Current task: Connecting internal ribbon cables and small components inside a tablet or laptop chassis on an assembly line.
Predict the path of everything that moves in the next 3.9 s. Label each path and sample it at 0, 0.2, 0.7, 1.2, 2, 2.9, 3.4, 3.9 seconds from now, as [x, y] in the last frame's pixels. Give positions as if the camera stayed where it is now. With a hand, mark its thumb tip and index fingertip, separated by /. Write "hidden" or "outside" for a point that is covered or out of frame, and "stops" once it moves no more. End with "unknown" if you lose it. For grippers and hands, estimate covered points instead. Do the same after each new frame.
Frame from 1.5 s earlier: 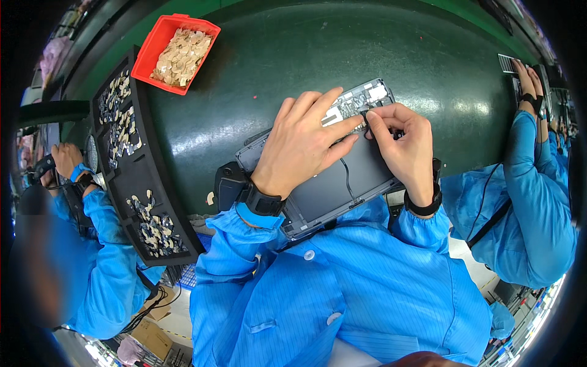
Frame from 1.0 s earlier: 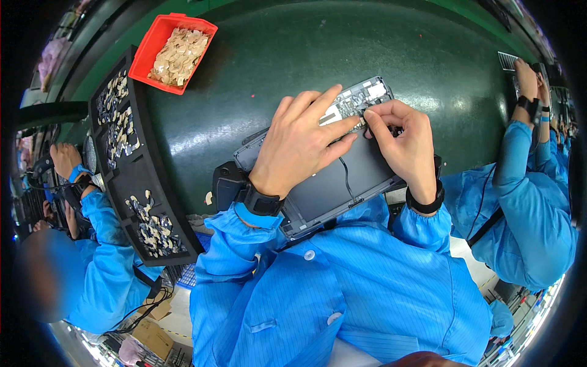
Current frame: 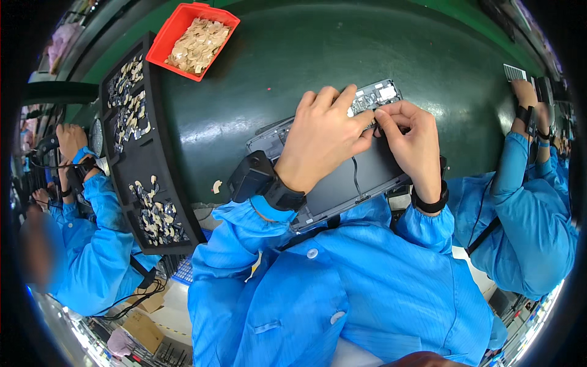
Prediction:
open grey laptop chassis: [330, 158] [330, 158] [330, 158] [330, 158] [330, 158] [329, 145] [337, 140] [384, 1]
small black ribbon cable: [375, 124] [377, 124] [393, 129] hidden hidden hidden hidden hidden
left hand: [362, 132]/[365, 116] [360, 133]/[363, 116] [370, 134]/[376, 112] [390, 142]/[394, 133] [391, 140]/[394, 131] [377, 195]/[398, 157] [387, 195]/[398, 143] [316, 171]/[317, 149]
right hand: [380, 113]/[379, 113] [383, 114]/[384, 110] [403, 117]/[405, 106] [426, 112]/[429, 106] [422, 115]/[422, 112] [404, 122]/[407, 121] [409, 125]/[418, 130] [455, 5]/[451, 4]

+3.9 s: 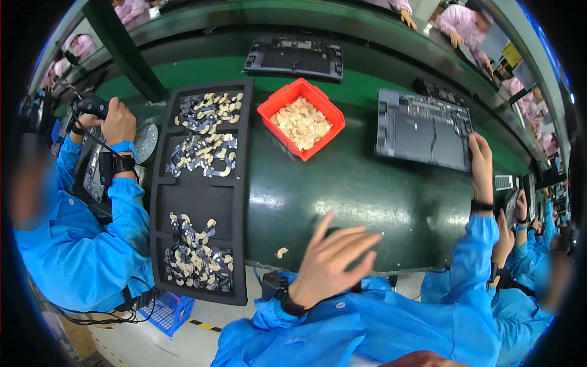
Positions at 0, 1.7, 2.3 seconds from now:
open grey laptop chassis: [440, 91] [411, 74] [375, 204]
left hand: [371, 254]/[378, 239] [354, 311]/[348, 307] [200, 252]/[185, 242]
right hand: [470, 136]/[467, 134] [453, 83]/[460, 61] [411, 195]/[404, 163]

